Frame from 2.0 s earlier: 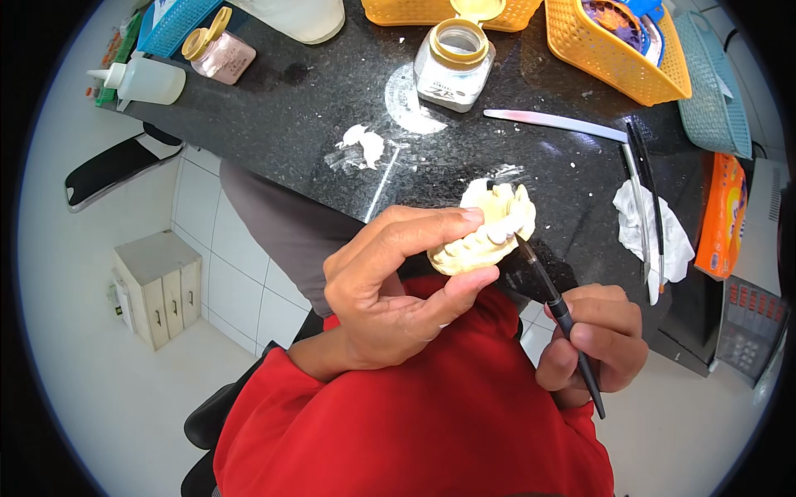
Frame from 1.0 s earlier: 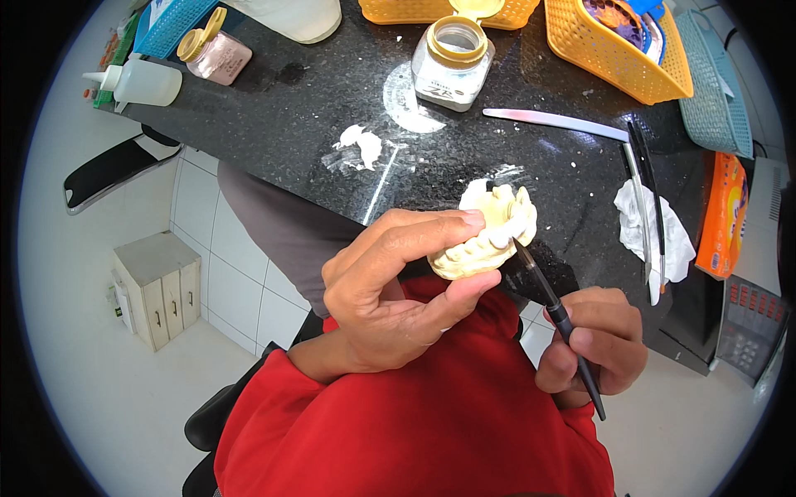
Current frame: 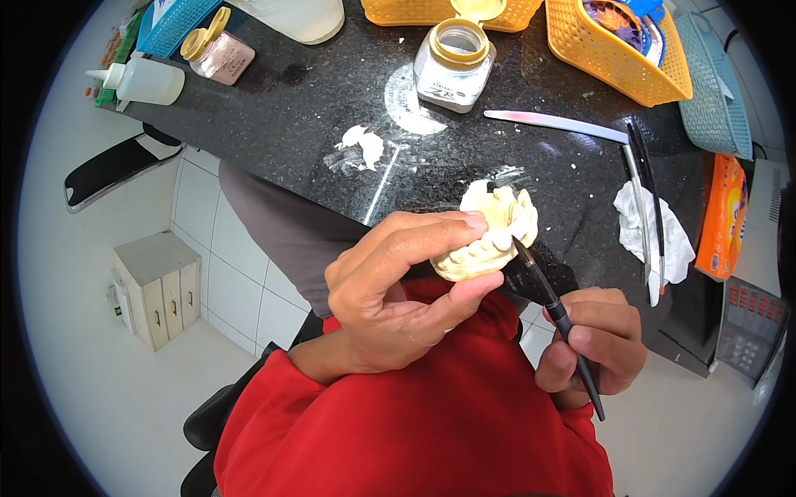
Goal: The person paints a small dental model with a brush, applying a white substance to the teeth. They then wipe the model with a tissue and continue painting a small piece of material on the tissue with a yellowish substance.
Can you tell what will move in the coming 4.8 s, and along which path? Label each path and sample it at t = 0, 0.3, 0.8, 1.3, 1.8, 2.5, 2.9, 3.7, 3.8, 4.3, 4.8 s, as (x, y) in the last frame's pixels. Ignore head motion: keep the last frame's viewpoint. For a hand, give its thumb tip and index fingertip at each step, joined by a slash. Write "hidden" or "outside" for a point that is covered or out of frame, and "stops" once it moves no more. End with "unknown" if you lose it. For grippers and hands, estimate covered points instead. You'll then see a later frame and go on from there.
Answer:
dark fine-tipped brush: (562, 322) (562, 322) (572, 324) (568, 324) (563, 325) (566, 324) (575, 327) (561, 325) (566, 325) (564, 325) (577, 328)
right hand: (542, 340)/(576, 331) (543, 339)/(577, 330) (548, 342)/(579, 332) (545, 342)/(579, 329) (545, 340)/(575, 332) (548, 342)/(580, 331) (552, 350)/(584, 335) (546, 345)/(576, 331) (551, 356)/(583, 333) stops

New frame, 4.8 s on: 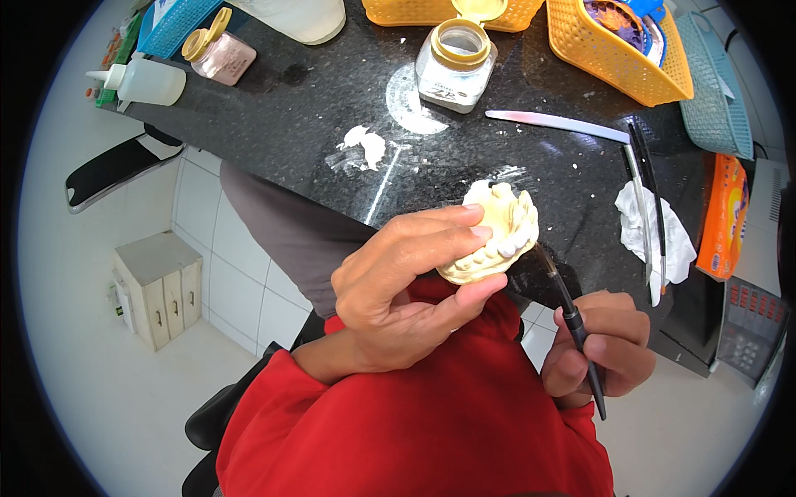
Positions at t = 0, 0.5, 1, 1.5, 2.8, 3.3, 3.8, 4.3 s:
yellow plaster dental model: (496, 235) (493, 223) (494, 223) (494, 239) (493, 245) (496, 250) (485, 247) (603, 263)
dark fine-tipped brush: (576, 327) (569, 329) (566, 326) (580, 323) (589, 325) (698, 256) (583, 192) (592, 208)
left hand: (493, 280)/(473, 236) (490, 275)/(474, 238) (488, 276)/(472, 240) (496, 282)/(469, 236) (492, 278)/(469, 236) (490, 286)/(469, 233) (473, 286)/(452, 230) (581, 292)/(594, 247)
right hand: (550, 353)/(585, 341) (548, 344)/(578, 336) (553, 337)/(575, 331) (554, 346)/(588, 340) (558, 344)/(589, 335) (685, 248)/(700, 211) (608, 245)/(612, 210) (687, 258)/(694, 246)

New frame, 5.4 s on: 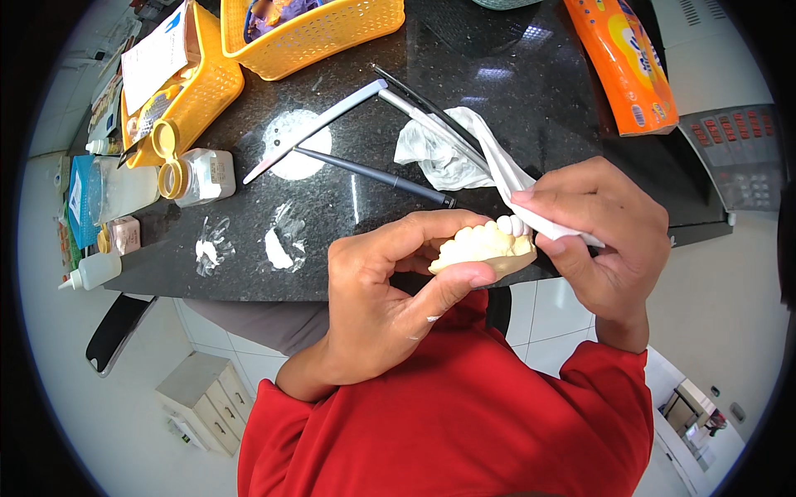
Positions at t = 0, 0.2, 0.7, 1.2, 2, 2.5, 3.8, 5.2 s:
yellow plaster dental model: (488, 247) (483, 247) (487, 236) (497, 244) (365, 228) (350, 226) (340, 228) (336, 235)
black brush with orange bristles: (455, 127) (455, 127) (455, 127) (455, 127) (455, 127) (463, 126) (359, 369) (376, 354)
left hand: (491, 272)/(480, 220) (493, 270)/(476, 222) (491, 265)/(474, 209) (503, 267)/(488, 218) (363, 273)/(326, 221) (359, 265)/(327, 225) (359, 258)/(323, 221) (351, 264)/(315, 224)
right hand: (541, 235)/(535, 200) (523, 262)/(524, 210) (552, 217)/(561, 170) (551, 228)/(561, 202) (568, 136)/(563, 119) (505, 139)/(492, 107) (453, 371)/(479, 343) (492, 363)/(514, 314)

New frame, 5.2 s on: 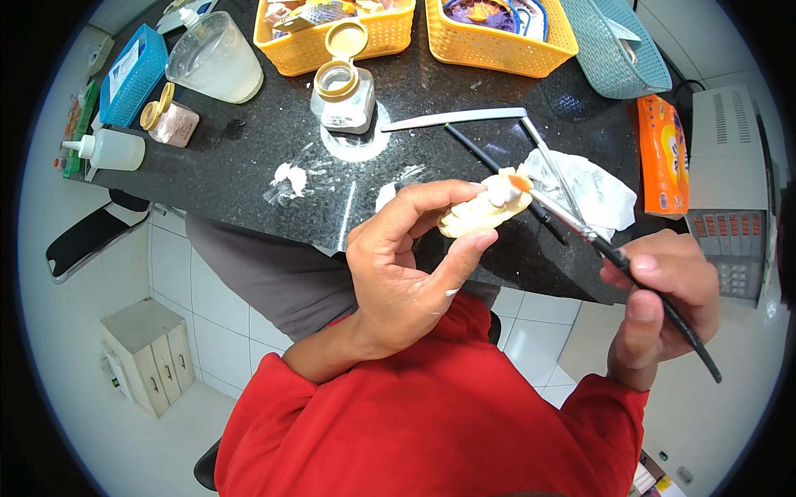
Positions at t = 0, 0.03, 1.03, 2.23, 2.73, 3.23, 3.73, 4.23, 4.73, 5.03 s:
yellow plaster dental model: (489, 206) (486, 207) (488, 210) (489, 212) (481, 208) (481, 209) (479, 213) (477, 212) stops
black brush with orange bristles: (618, 260) (608, 260) (604, 272) (596, 279) (588, 271) (598, 302) (607, 276) (605, 298) (602, 273) (604, 282)
left hand: (489, 234)/(474, 190) (487, 234)/(472, 192) (491, 235)/(477, 192) (492, 238)/(474, 193) (482, 238)/(466, 194) (481, 241)/(461, 194) (474, 245)/(457, 199) stops
right hand: (633, 293)/(643, 266) (625, 292)/(634, 267) (612, 303)/(624, 282) (598, 307)/(613, 290) (598, 311)/(612, 277) (605, 318)/(619, 296) (610, 314)/(622, 283) (610, 318)/(625, 295) (609, 307)/(619, 284) (607, 310)/(617, 290)

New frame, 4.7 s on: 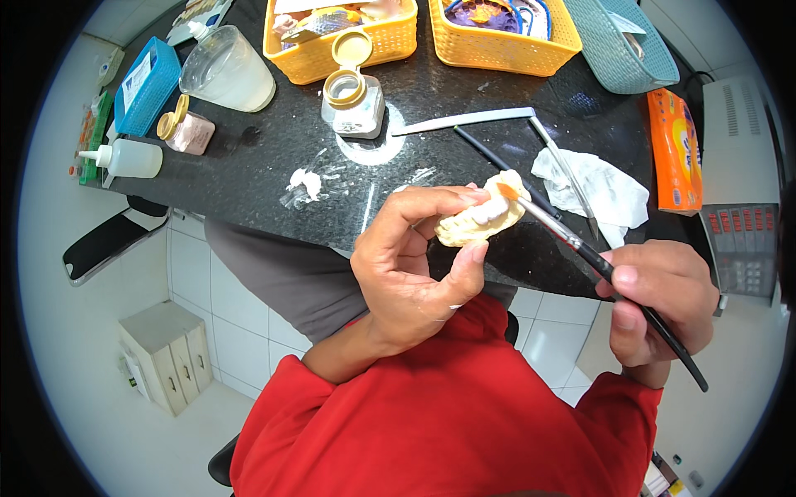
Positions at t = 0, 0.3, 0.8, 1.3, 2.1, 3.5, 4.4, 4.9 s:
yellow plaster dental model: (485, 212) (481, 214) (484, 215) (484, 219) (476, 199) (513, 245) (504, 259) (504, 260)
black brush with orange bristles: (606, 271) (607, 280) (604, 300) (604, 292) (667, 262) (604, 178) (581, 164) (581, 164)
left hand: (482, 249)/(463, 200) (483, 247)/(464, 202) (492, 252)/(470, 206) (498, 247)/(475, 207) (475, 232)/(488, 225) (496, 271)/(488, 217) (511, 294)/(497, 229) (511, 296)/(499, 232)
right hand: (615, 306)/(626, 282) (613, 308)/(623, 289) (612, 319)/(621, 301) (610, 310)/(613, 299) (687, 301)/(688, 264) (602, 189)/(605, 141) (538, 294)/(549, 204) (543, 272)/(549, 215)

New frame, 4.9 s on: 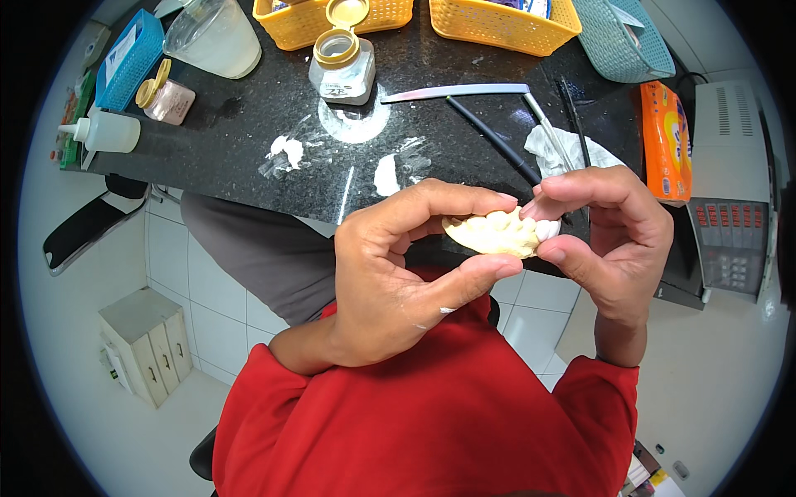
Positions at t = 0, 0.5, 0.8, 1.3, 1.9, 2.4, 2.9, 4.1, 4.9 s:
left hand: (508, 272)/(497, 203) (509, 265)/(500, 199) (510, 262)/(499, 196) (505, 247)/(492, 189) (500, 248)/(492, 196) (506, 243)/(496, 191) unknown
right hand: (541, 247)/(550, 187) (540, 253)/(559, 191) (542, 243)/(554, 192) (560, 238)/(555, 163) (545, 231)/(546, 180) (555, 228)/(549, 180) (549, 226)/(545, 183) (548, 227)/(539, 188) (551, 230)/(546, 192)

